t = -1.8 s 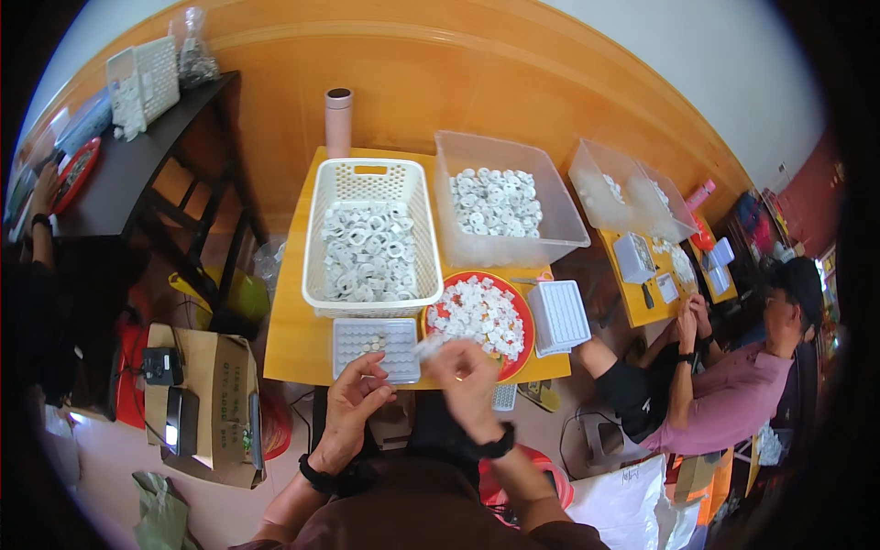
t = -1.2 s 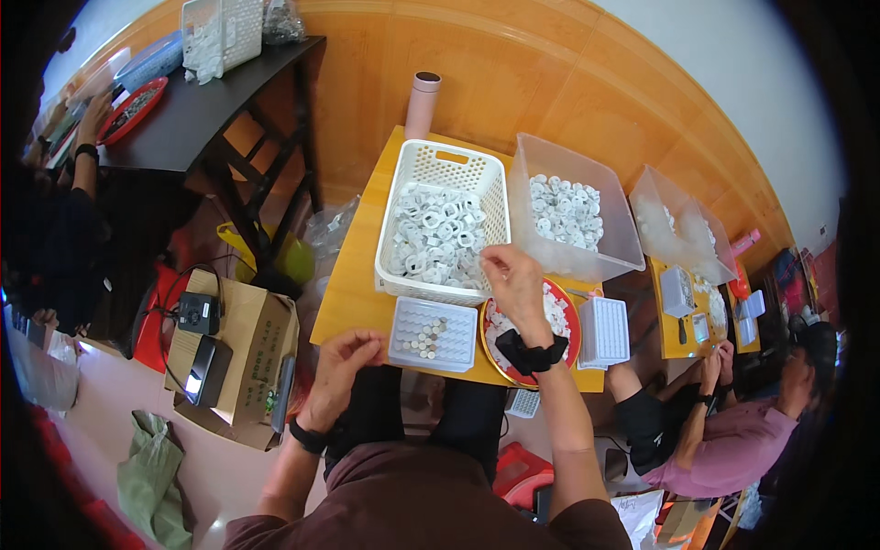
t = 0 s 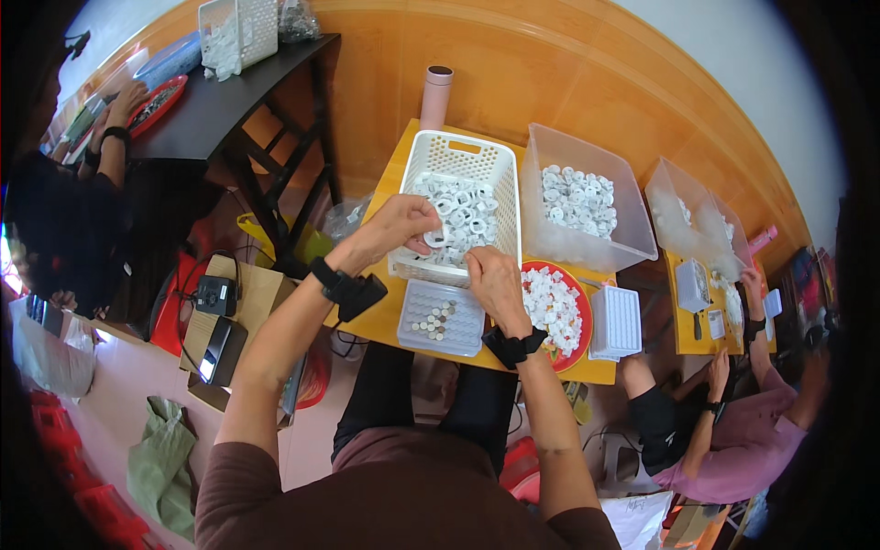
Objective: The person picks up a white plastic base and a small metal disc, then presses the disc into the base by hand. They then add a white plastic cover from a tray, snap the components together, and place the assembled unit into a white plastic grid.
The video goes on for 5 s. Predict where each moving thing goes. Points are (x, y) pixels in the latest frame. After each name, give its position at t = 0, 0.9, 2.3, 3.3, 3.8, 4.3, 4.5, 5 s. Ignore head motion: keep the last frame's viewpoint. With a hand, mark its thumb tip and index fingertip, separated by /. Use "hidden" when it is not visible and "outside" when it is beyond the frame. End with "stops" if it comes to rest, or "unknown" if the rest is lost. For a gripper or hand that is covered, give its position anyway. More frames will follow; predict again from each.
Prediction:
round white plastic base: (436, 238) (444, 330) (407, 345) (428, 346) (423, 341) (423, 342) (426, 342) (428, 348)
left hand: (440, 225)/(436, 227) (436, 341)/(442, 320) (391, 337)/(404, 332) (418, 341)/(428, 332) (408, 333)/(420, 327) (408, 335)/(420, 328) (412, 337)/(421, 330) (418, 341)/(427, 334)
right hand: (471, 255)/(473, 262) (454, 331)/(458, 322) (458, 306)/(457, 302) (439, 350)/(438, 340) (465, 327)/(466, 318) (458, 322)/(460, 319) (445, 341)/(447, 334) (439, 350)/(438, 341)

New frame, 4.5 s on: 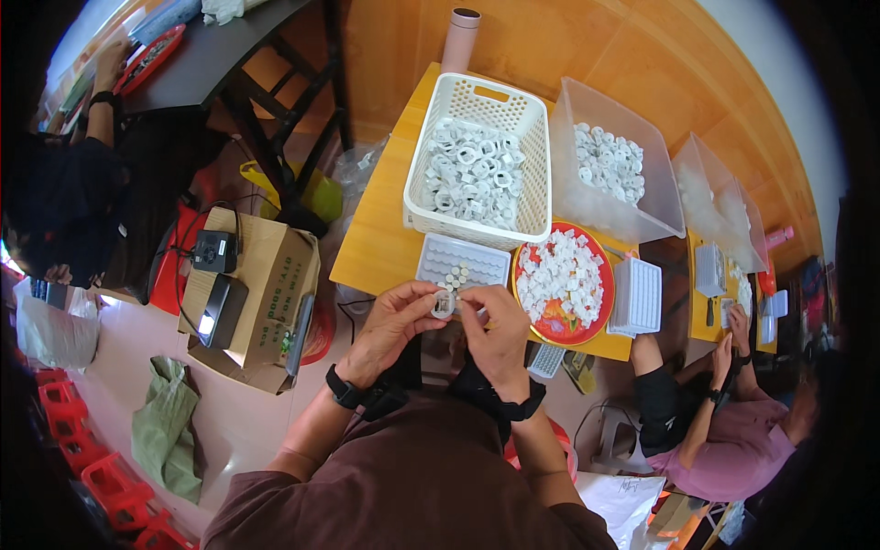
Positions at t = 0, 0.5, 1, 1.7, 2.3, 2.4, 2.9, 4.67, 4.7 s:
round white plastic base: (444, 304) (447, 311) (448, 316) (459, 319) (470, 326) (469, 324) (479, 333) (473, 343) (473, 342)
small metal button cell: (458, 297) (447, 310) (450, 315) (461, 319) (470, 326) (471, 327) (479, 333) (473, 343) (473, 342)
left hand: (429, 298)/(440, 290) (436, 303)/(446, 294) (441, 308)/(450, 300) (456, 312)/(465, 306) (465, 320)/(473, 314) (463, 319)/(472, 313) (473, 324)/(481, 322) (464, 333)/(474, 333) (465, 332)/(475, 332)
right hand: (466, 304)/(469, 297) (458, 314)/(459, 305) (459, 318)/(461, 309) (470, 320)/(472, 315) (472, 323)/(482, 316) (471, 323)/(481, 316) (487, 328)/(493, 323) (550, 307)/(547, 295) (548, 308)/(545, 297)

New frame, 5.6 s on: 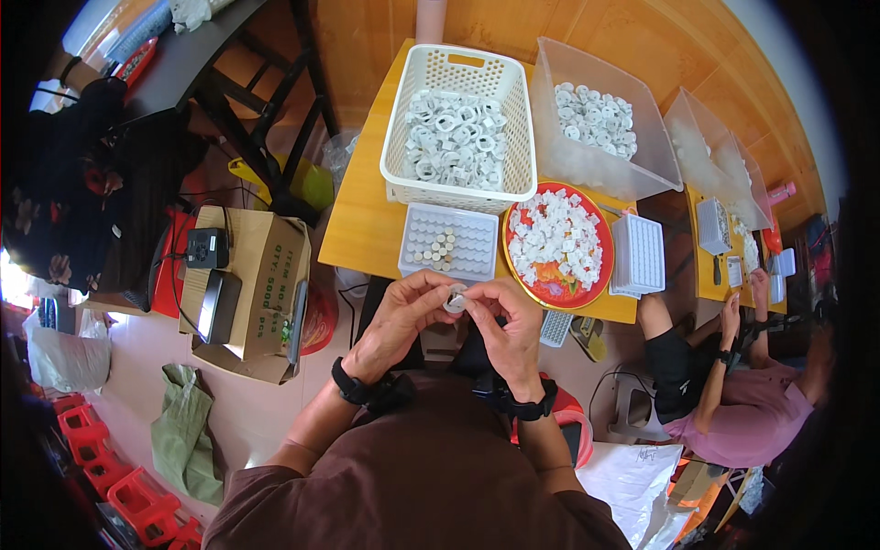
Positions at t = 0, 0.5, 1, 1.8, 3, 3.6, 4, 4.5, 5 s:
round white plastic base: (455, 300) (455, 304) (456, 309) (460, 300) (470, 295) (473, 292) (475, 291) (465, 285) (627, 129)
left hand: (443, 289)/(456, 286) (448, 293)/(459, 288) (454, 298)/(462, 292) (460, 298)/(463, 290) (458, 304)/(468, 282) (463, 297)/(471, 276) (463, 298)/(469, 284) (452, 293)/(457, 278) (417, 273)/(425, 261)
right hand: (469, 303)/(471, 296) (467, 302)/(467, 295) (467, 303)/(468, 295) (465, 300)/(471, 297) (476, 305)/(481, 293) (478, 302)/(484, 292) (475, 304)/(484, 299) (466, 298)/(475, 294) (624, 141)/(630, 140)

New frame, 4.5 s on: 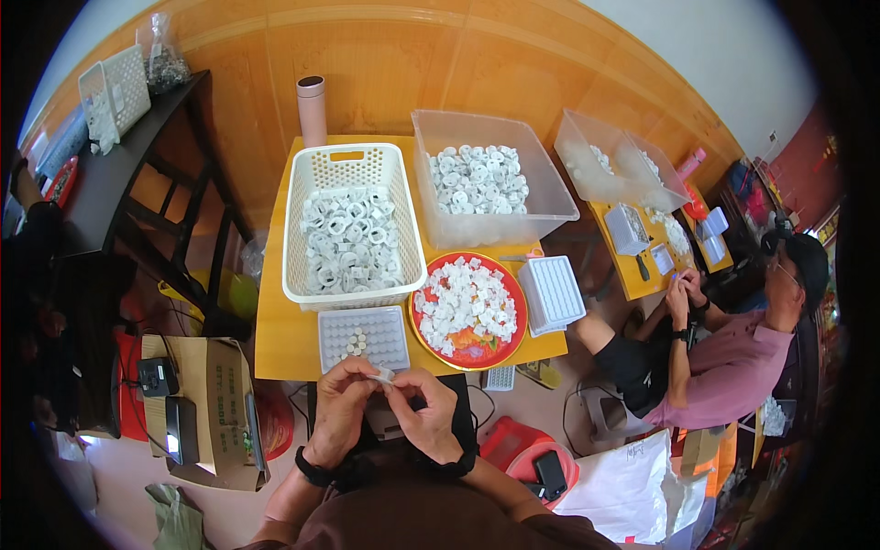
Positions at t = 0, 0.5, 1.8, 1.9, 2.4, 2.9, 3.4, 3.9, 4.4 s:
round white plastic base: (384, 375) (503, 185) hidden hidden hidden hidden hidden hidden hidden
round white plastic base: hidden hidden (359, 284) (362, 307) (362, 373) (368, 401) (333, 385) (345, 378) (361, 379)
small metal button cell: hidden hidden hidden hidden hidden hidden hidden (367, 347) (362, 380)
left hand: (374, 385)/(374, 373) (338, 376)/(343, 364) (332, 379)/(338, 371) (335, 376)/(341, 366) (342, 366)/(352, 346) (357, 399)/(372, 385) (319, 385)/(332, 370) (329, 380)/(341, 364) (350, 380)/(358, 364)
right hand: (388, 386)/(395, 381) (503, 198)/(509, 194) (364, 289)/(355, 278) (365, 312)/(356, 297) (372, 364)/(358, 339) (396, 372)/(392, 357) (374, 334)/(375, 328) (373, 351)/(374, 342) (374, 380)/(371, 373)

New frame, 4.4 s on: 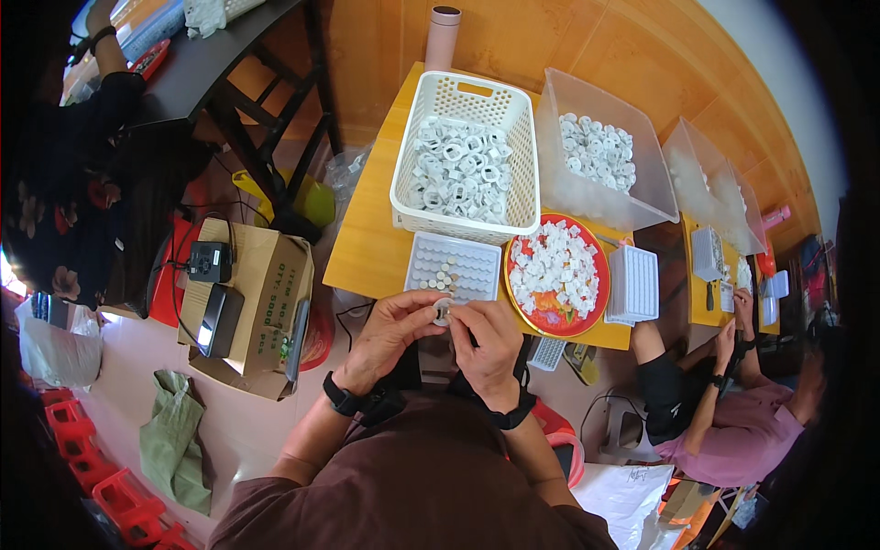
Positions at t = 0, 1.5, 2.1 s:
round white plastic base: (443, 311) (422, 306) (438, 311)
small metal button cell: (444, 312) (422, 308) hidden
left hand: (431, 309)/(443, 295) (406, 305)/(419, 292) (426, 307)/(438, 294)
right hand: (456, 315)/(458, 307) (458, 276)/(459, 273) (455, 312)/(455, 302)

